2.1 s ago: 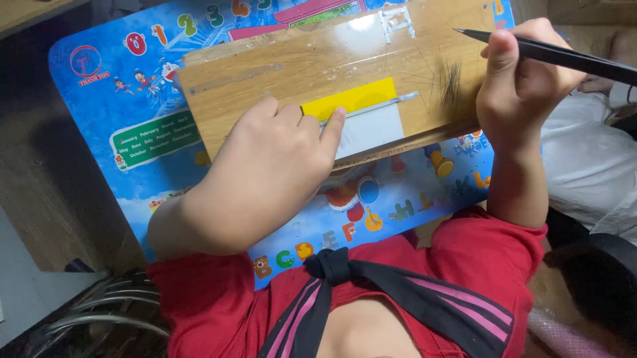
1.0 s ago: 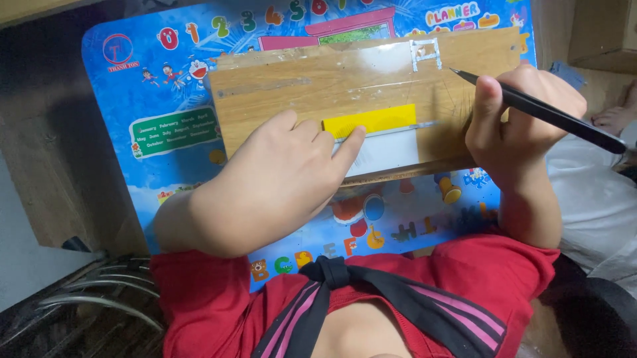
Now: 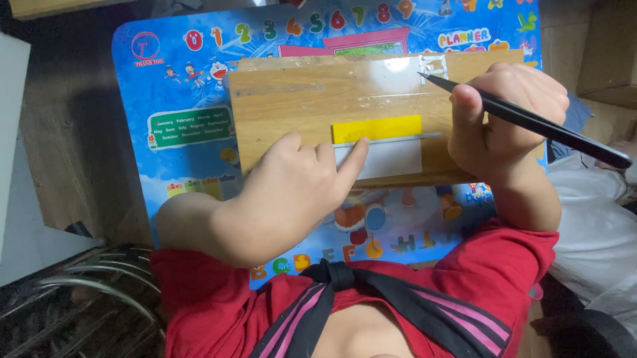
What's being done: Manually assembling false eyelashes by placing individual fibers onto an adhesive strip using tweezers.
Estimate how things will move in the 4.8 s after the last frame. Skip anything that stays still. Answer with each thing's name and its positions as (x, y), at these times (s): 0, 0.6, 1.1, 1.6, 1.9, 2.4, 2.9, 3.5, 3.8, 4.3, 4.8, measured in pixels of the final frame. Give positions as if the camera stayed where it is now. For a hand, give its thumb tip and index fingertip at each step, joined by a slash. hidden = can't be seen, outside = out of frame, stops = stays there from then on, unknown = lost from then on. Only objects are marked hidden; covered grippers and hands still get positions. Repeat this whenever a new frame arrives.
black tweezers: (526, 118) (524, 87) (519, 93) (510, 96) (506, 89) (506, 84) (503, 84) (502, 86) (502, 89) (501, 93) (513, 91)
left hand: (315, 163)/(363, 137) (298, 153)/(344, 119) (309, 154)/(340, 121) (312, 157)/(342, 123) (317, 154)/(340, 124) (323, 157)/(342, 126) (321, 155)/(342, 126) (318, 155)/(342, 124) (318, 155)/(342, 124) (318, 155)/(342, 124) (312, 160)/(343, 120)
right hand: (465, 92)/(478, 109) (467, 67)/(455, 82) (479, 59)/(488, 95) (475, 57)/(488, 99) (466, 54)/(477, 94) (464, 52)/(473, 88) (460, 52)/(472, 88) (458, 54)/(471, 90) (456, 57)/(468, 89) (453, 65)/(471, 95) (465, 63)/(487, 102)

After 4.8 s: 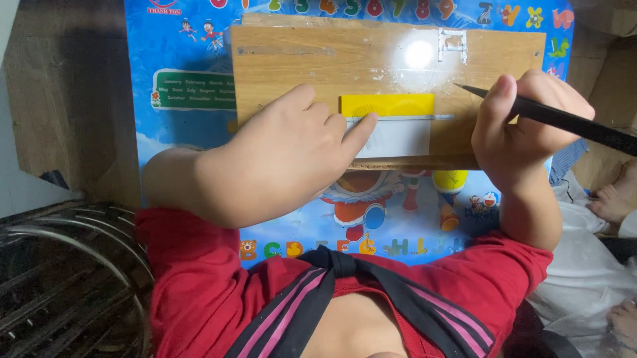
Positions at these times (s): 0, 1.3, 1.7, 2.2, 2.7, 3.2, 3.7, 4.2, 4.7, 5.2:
black tweezers: (549, 116) (464, 198) (462, 197) (459, 197) (454, 200) (452, 200) (441, 218) (413, 239) (483, 221) (504, 210)
left hand: (331, 149)/(372, 113) (335, 156)/(370, 128) (334, 157)/(372, 128) (331, 147)/(367, 114) (335, 143)/(368, 111) (342, 148)/(388, 111) (345, 153)/(385, 111) (339, 136)/(359, 118) (333, 129)/(372, 113) (350, 127)/(365, 122)
right hand: (508, 78)/(518, 122) (433, 151)/(437, 165) (434, 150)/(437, 166) (428, 149)/(431, 163) (427, 151)/(431, 164) (424, 153)/(433, 167) (406, 206)/(419, 177) (383, 222)/(411, 202) (452, 208)/(455, 184) (467, 194)/(459, 173)

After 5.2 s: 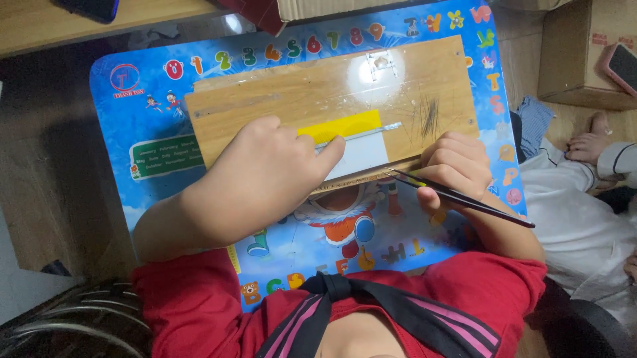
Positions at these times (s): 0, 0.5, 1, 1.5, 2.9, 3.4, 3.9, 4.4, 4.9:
black tweezers: (462, 199) (484, 185) (476, 182) (479, 180) (478, 179) (482, 178) (490, 179) stops
left hand: (307, 159)/(319, 151) (294, 161)/(327, 136) (276, 181)/(308, 161) (276, 177)/(270, 199) (313, 194)/(291, 188) (309, 183)/(288, 189) (307, 182)/(292, 189) (305, 178)/(294, 187) (299, 177)/(299, 182)
right hand: (423, 193)/(417, 174) (449, 169)/(448, 155) (445, 165)/(446, 154) (446, 162)/(447, 153) (449, 159)/(448, 152) (452, 155)/(450, 153) (461, 153)/(456, 153) (456, 159)/(455, 159) (459, 160)/(455, 159)

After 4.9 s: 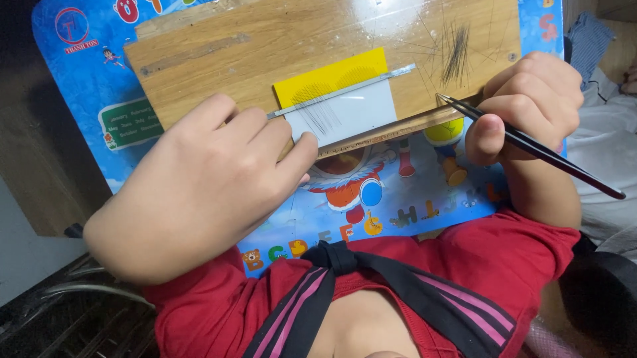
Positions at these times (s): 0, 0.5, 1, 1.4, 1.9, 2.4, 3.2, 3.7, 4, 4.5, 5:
black tweezers: (532, 146) (535, 143) (537, 135) (537, 134) (536, 132) (532, 127) (531, 125) (540, 120) (550, 120) (575, 1) outside
left hand: (279, 151)/(280, 158) (278, 145)/(281, 152) (278, 145)/(283, 149) (278, 142)/(283, 146) (280, 137)/(290, 140) (281, 136)/(291, 139) (278, 132)/(288, 143) (280, 136)/(292, 139) (278, 140)/(289, 144) (276, 155)/(292, 150) (269, 156)/(283, 153)
right hand: (492, 117)/(486, 112) (496, 114)/(487, 108) (501, 115)/(488, 107) (505, 115)/(490, 110) (507, 125)/(485, 112) (504, 113)/(488, 108) (503, 102)/(485, 109) (512, 99)/(491, 111) (514, 97)/(494, 112) outside outside/(492, 33)

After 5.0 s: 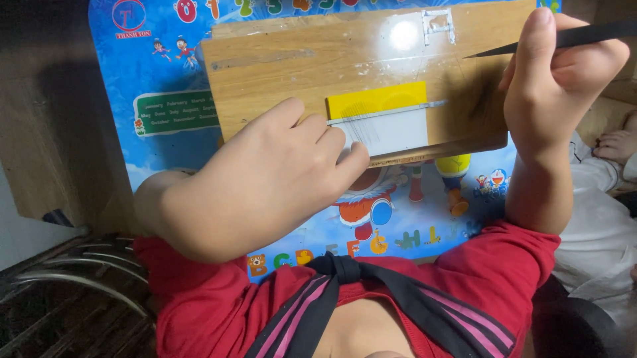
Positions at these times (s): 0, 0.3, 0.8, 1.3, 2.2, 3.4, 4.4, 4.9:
black tweezers: (567, 38) (559, 41) (556, 44) (538, 98) (484, 156) (479, 157) stops
left hand: (318, 159)/(333, 158) (323, 158)/(341, 150) (318, 155)/(337, 150) (320, 152)/(328, 152) (326, 145)/(327, 147) (331, 143)/(330, 149) (332, 140)/(335, 128) (341, 152)/(351, 111)
right hand: (541, 5)/(519, 84) (530, 11)/(507, 89) (533, 14)/(506, 81) (531, 65)/(497, 115) (449, 130)/(450, 159) (442, 129)/(447, 160) (435, 130)/(446, 162) (435, 128)/(448, 162)

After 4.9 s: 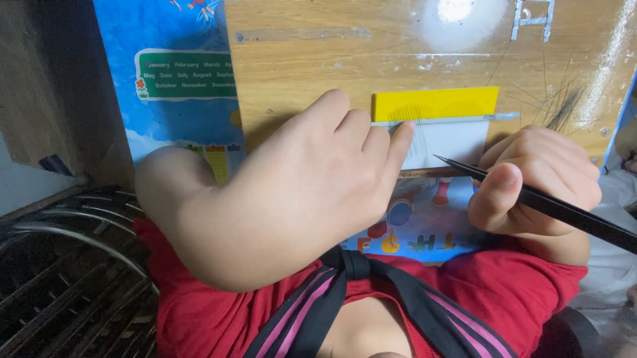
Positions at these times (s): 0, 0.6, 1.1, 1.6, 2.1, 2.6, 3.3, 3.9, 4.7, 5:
black tweezers: (544, 202) (546, 201) (545, 202) (543, 205) (539, 201) (537, 198) (544, 212) (573, 237) outside outside
left hand: (383, 168)/(403, 119) (379, 157)/(401, 120) (377, 156)/(399, 120) (369, 161)/(411, 117) (378, 157)/(403, 118) (387, 151)/(435, 114) (392, 141)/(395, 136) (398, 147)/(408, 126) (363, 183)/(379, 153) (350, 220)/(379, 179)
right hand: (506, 158)/(503, 193) (510, 157)/(504, 190) (511, 161)/(503, 187) (518, 166)/(505, 187) (511, 163)/(505, 190) (510, 163)/(500, 184) (517, 189)/(499, 195) (508, 193)/(496, 202) (589, 98)/(585, 123) outside

